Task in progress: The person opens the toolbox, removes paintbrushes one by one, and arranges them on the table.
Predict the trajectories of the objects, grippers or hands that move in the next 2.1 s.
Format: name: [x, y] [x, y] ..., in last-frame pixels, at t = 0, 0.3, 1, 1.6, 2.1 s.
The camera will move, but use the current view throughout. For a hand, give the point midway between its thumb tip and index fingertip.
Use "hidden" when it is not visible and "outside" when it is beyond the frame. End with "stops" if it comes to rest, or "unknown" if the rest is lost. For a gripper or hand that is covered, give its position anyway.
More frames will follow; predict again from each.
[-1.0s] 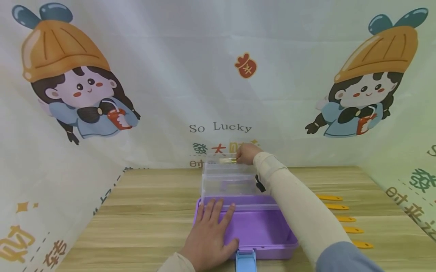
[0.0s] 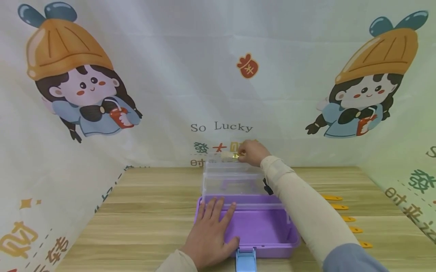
paintbrush with orange handle: [236, 156] [236, 154] [241, 149] [268, 172] [307, 203]
right hand: [233, 157] [232, 155] [236, 149] [261, 171] [296, 199]

